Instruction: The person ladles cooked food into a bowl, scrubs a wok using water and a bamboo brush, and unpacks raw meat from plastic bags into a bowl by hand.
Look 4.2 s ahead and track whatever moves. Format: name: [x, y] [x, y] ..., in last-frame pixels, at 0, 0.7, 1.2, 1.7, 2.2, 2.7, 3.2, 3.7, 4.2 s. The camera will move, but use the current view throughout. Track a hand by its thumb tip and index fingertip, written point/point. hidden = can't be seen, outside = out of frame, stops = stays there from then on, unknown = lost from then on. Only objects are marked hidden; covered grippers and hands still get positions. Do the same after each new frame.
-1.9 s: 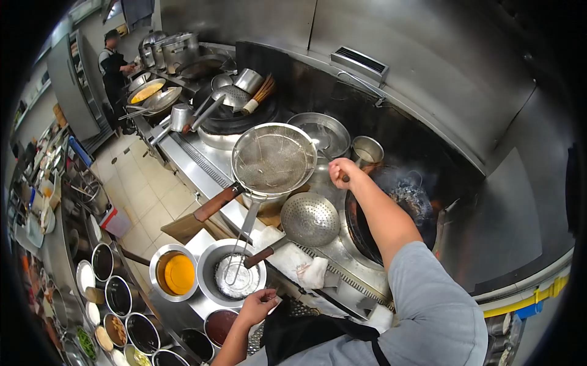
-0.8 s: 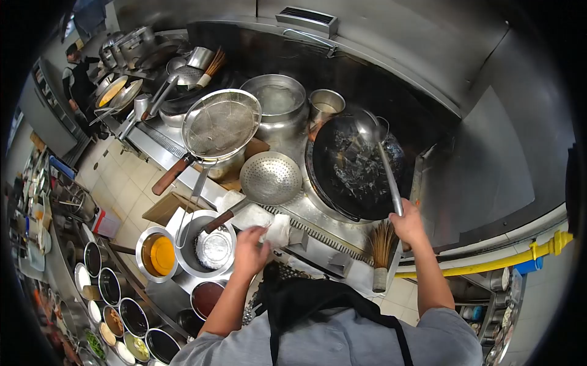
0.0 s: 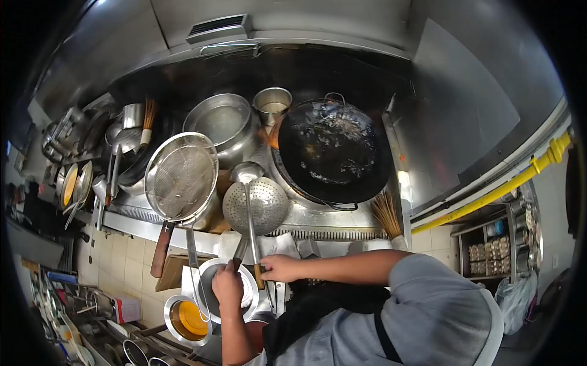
bamboo wok brush: [389, 221] [426, 175] [313, 128] [316, 132] [309, 154] [314, 164] [335, 152] [332, 165] [359, 167]
left hand: [238, 276]/[231, 264] [355, 218]/[353, 204] [358, 201]/[350, 208] [358, 202]/[351, 209] [357, 201]/[351, 209] [351, 200]/[345, 207] [353, 207]/[343, 209] [359, 209]/[349, 212] [365, 209]/[359, 214]
right hand: [264, 272]/[266, 262] [429, 215]/[434, 198] [323, 141]/[322, 128] [333, 146]/[330, 137] [334, 171]/[327, 157] [348, 176]/[335, 160] [357, 159]/[353, 157] [355, 177]/[347, 161] [379, 171]/[375, 164]

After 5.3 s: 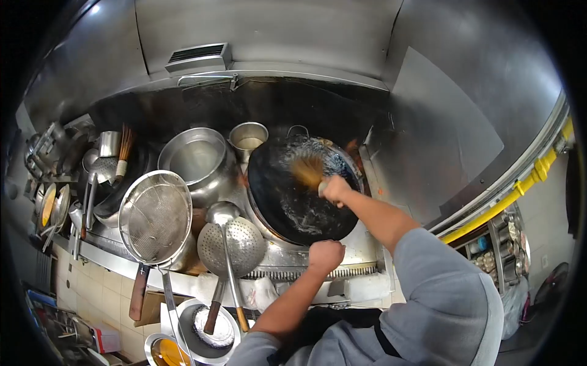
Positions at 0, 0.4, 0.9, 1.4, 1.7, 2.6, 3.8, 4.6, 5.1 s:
black wok: [304, 190] [305, 192] [306, 188] [307, 187] [313, 186] stops
bamboo wok brush: [312, 174] [317, 166] [304, 170] [297, 176] [342, 182] [298, 162] [342, 182] [340, 193] [321, 185]
right hand: [320, 196]/[322, 188] [324, 186]/[326, 177] [317, 203]/[312, 187] [317, 205]/[311, 188] [350, 184]/[346, 177] [298, 181]/[308, 173] [362, 190]/[359, 185] [362, 194]/[352, 188] [338, 199]/[334, 184]

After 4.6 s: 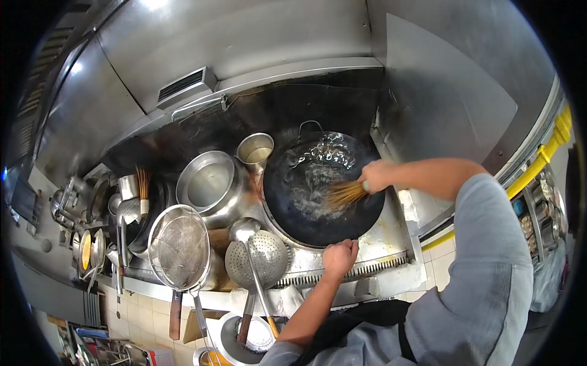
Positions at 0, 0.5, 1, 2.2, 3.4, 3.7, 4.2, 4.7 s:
bamboo wok brush: [349, 191] [330, 186] [290, 176] [348, 192] [303, 179] [347, 219] [343, 223] [310, 222]
left hand: [356, 241]/[349, 251] [357, 247]/[348, 252] [357, 247]/[349, 251] [355, 248]/[346, 251] [354, 249]/[348, 251] [343, 259]/[342, 255] [333, 285]/[331, 277] [332, 276]/[329, 266]
right hand: [373, 189]/[362, 184] [350, 198]/[343, 183] [314, 195]/[312, 177] [370, 197]/[368, 191] [318, 185]/[320, 179] [371, 212]/[361, 205] [373, 229]/[359, 213] [338, 227]/[325, 212]

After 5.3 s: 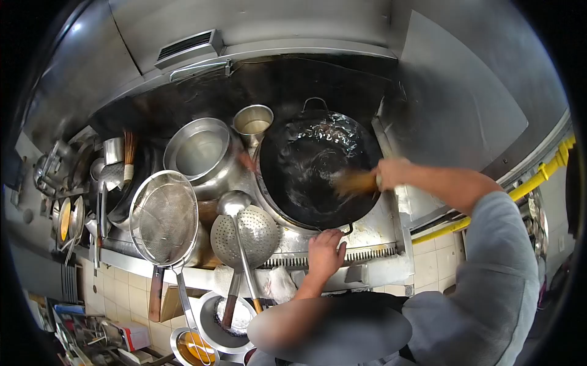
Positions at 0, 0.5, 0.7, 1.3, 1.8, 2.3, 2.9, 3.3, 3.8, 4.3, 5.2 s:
black wok: [320, 170] [320, 170] [320, 170] [320, 170] [320, 170] [316, 175] [317, 188] [330, 175] [355, 174] [321, 178] [323, 174]
bamboo wok brush: [358, 182] [366, 187] [327, 137] [314, 188] [304, 188] [320, 209] [409, 167] [399, 163] [384, 176] [392, 52] [322, 180]
white cloth: [282, 283] [282, 283] [282, 283] [279, 277] [320, 257] [316, 248] [307, 267] [318, 261] [336, 270] [315, 247] [314, 258]
left hand: [343, 244]/[342, 234] [341, 244]/[341, 233] [341, 240]/[341, 230] [288, 281]/[268, 277] [307, 249]/[318, 244] [312, 239]/[314, 241] [304, 256]/[303, 257] [314, 255]/[305, 253] [338, 270]/[320, 260] [311, 238]/[313, 239] [319, 243]/[316, 250]
right hand: [383, 190]/[373, 178] [387, 196]/[380, 186] [341, 153]/[341, 150] [341, 205]/[331, 187] [330, 208]/[321, 191] [352, 226]/[338, 205] [422, 190]/[423, 174] [406, 179]/[407, 170] [371, 214]/[372, 198] [407, 96]/[415, 71] [332, 201]/[333, 191]

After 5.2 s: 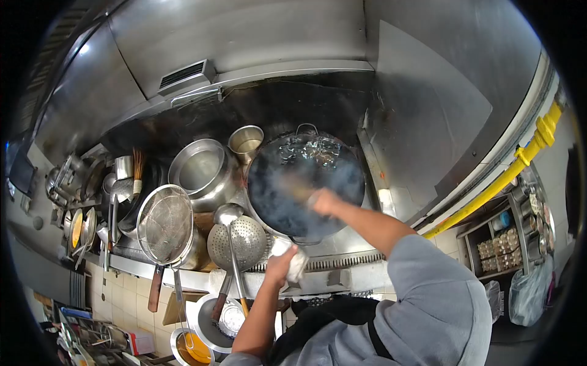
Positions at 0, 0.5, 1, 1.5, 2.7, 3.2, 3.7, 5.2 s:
bamboo wok brush: [300, 190] [295, 201] [383, 169] [382, 244] hidden hidden hidden hidden
white cloth: [291, 259] [263, 282] [259, 284] hidden hidden hidden hidden hidden
left hand: [294, 246]/[294, 252] [272, 280]/[243, 270] [265, 282]/[246, 270] [298, 281]/[289, 263] [472, 260]/[471, 251] [504, 211]/[502, 207] [503, 195]/[498, 187] [503, 156]/[497, 146]
right hand: [309, 208]/[312, 200] [309, 219]/[307, 205] [377, 203]/[392, 186] [381, 274]/[395, 254] [456, 324]/[457, 328] [494, 281]/[495, 287] [559, 190]/[558, 185] [499, 135]/[498, 130]

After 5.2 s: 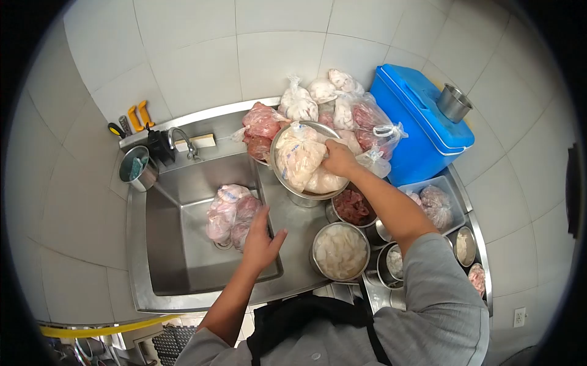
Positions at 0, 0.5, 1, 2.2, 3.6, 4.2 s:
large bag of pale meat: [298, 156] [304, 152] [264, 172] [290, 239] stops
knotted bag of pale meat: [326, 176] [336, 168] [345, 152] [390, 213] hidden [401, 221]
slim bag of pale meat: hidden hidden [316, 171] [332, 161] [323, 170] [325, 157]
left hand: [283, 232]/[267, 209] [313, 167]/[296, 150] [247, 159]/[247, 155] [320, 173]/[321, 149] [323, 138]/[312, 144] [327, 120]/[315, 125]
right hand: [323, 160]/[325, 148] [339, 153]/[336, 147] [368, 137]/[369, 126] [405, 212]/[411, 207] [350, 175]/[347, 174] [349, 176]/[344, 178]

